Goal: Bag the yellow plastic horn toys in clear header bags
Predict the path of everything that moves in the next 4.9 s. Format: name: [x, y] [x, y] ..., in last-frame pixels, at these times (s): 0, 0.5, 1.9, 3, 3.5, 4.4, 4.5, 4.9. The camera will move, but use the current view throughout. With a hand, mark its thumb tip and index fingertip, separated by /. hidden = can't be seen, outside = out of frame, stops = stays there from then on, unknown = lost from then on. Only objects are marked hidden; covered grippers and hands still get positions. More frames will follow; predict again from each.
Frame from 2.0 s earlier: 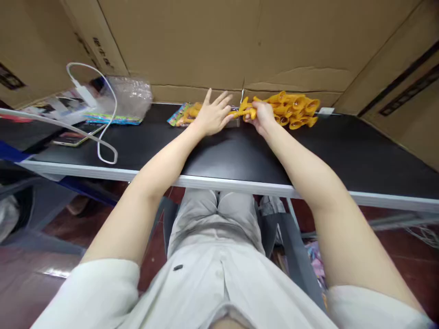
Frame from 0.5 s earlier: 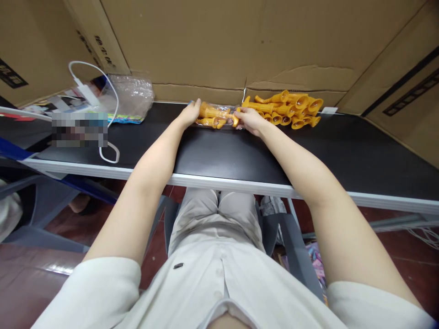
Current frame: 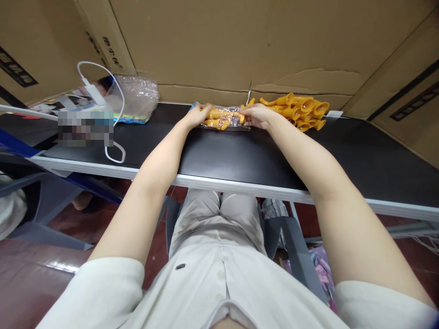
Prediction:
clear header bag of yellow horns: [219, 118] [217, 117] [215, 124] [218, 133] stops
yellow plastic horn: [232, 115] [223, 114] hidden hidden hidden hidden hidden hidden
right hand: [237, 112]/[236, 109] [230, 119]/[230, 116] [237, 114]/[243, 113] [238, 115]/[239, 112] [239, 119]/[237, 113] [237, 117]/[239, 117] [233, 116]/[239, 118] [231, 122]/[237, 118]

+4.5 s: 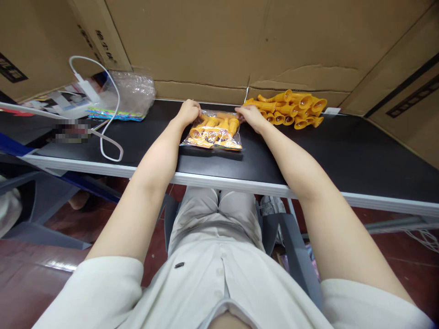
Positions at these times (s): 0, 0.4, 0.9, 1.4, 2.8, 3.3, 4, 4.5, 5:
clear header bag of yellow horns: [213, 132] [214, 132] [214, 132] [217, 135] [351, 120] [350, 121] stops
left hand: [197, 115]/[201, 115] [200, 116]/[200, 110] [201, 112]/[201, 106] [213, 105]/[212, 98] [194, 109]/[196, 101] [195, 112]/[198, 101] [194, 117]/[199, 113] [191, 116]/[187, 106] [165, 114]/[152, 100]
right hand: [231, 113]/[237, 115] [229, 119]/[236, 115] [232, 121]/[235, 114] [227, 120]/[232, 118] [343, 93]/[339, 101] unknown

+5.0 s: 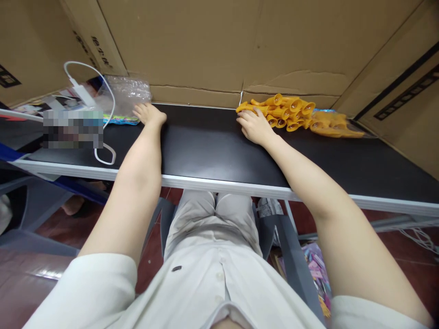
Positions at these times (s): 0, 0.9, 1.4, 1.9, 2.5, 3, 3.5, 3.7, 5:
clear header bag: hidden [130, 98] [171, 79] [213, 111] [205, 116] [205, 116] [208, 117] [205, 115] [197, 113]
left hand: [161, 118]/[148, 104] [140, 115]/[139, 108] [177, 104]/[187, 93] [188, 126]/[199, 126] [121, 99]/[96, 94] [122, 94]/[101, 86] [200, 119]/[197, 113] [197, 120]/[194, 114] [187, 119]/[188, 117]
right hand: [242, 129]/[231, 122] [242, 126]/[235, 124] [243, 127]/[234, 123] [243, 126]/[236, 124] [243, 126]/[234, 124] [243, 126]/[234, 124] [243, 126]/[235, 123] [243, 124]/[241, 113] [252, 106]/[254, 102]

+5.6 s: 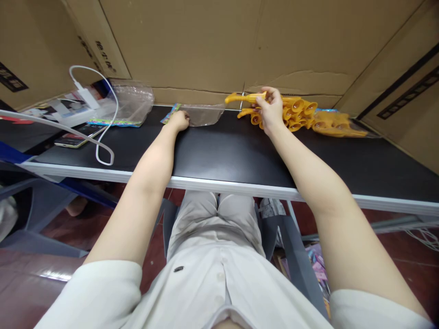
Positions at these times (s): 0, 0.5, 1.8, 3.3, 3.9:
clear header bag: [195, 114] [190, 115] [185, 114] [209, 119] [219, 114]
yellow plastic horn: [247, 98] [230, 122] [232, 120] [226, 125] [222, 119]
left hand: [187, 120]/[189, 117] [179, 118]/[182, 113] [210, 121]/[212, 123] [190, 116]/[177, 102] [195, 119]/[201, 111]
right hand: [252, 95]/[258, 90] [236, 125]/[238, 118] [236, 127]/[239, 119] [232, 132]/[234, 125] [230, 129]/[236, 123]

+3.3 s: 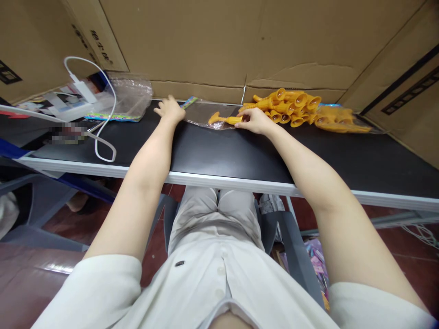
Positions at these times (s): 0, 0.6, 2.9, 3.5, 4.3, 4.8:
clear header bag: [209, 114] [220, 109] [227, 120] [200, 112] [201, 112] [208, 113]
yellow plastic horn: [226, 120] [223, 114] [215, 123] [191, 116] [193, 117] [199, 117]
left hand: [190, 111]/[176, 96] [195, 114]/[201, 105] [208, 117]/[210, 115] [193, 110]/[186, 105] [184, 116]/[187, 113] [189, 116]/[195, 113]
right hand: [233, 128]/[235, 120] [230, 124]/[237, 118] [226, 127]/[229, 120] [255, 105]/[251, 99] [249, 111]/[251, 104] [251, 109]/[248, 106]

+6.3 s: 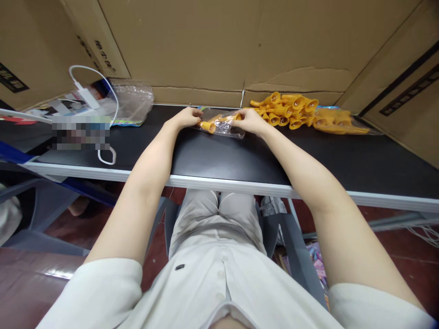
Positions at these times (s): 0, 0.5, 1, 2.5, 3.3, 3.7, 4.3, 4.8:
yellow plastic horn: [228, 119] [217, 117] [212, 113] stops
left hand: [198, 123]/[204, 115] [198, 123]/[204, 116] [195, 117]/[202, 114] [193, 114]/[199, 114] [194, 115]/[200, 115] [194, 115]/[201, 115] [194, 115]/[201, 115] [204, 119]/[210, 112]
right hand: [231, 123]/[232, 120] [229, 121]/[227, 121] [213, 115]/[216, 114] [212, 124]/[210, 116] [210, 124]/[215, 123] [215, 121]/[216, 120] [215, 127]/[213, 126] [212, 128]/[213, 125]

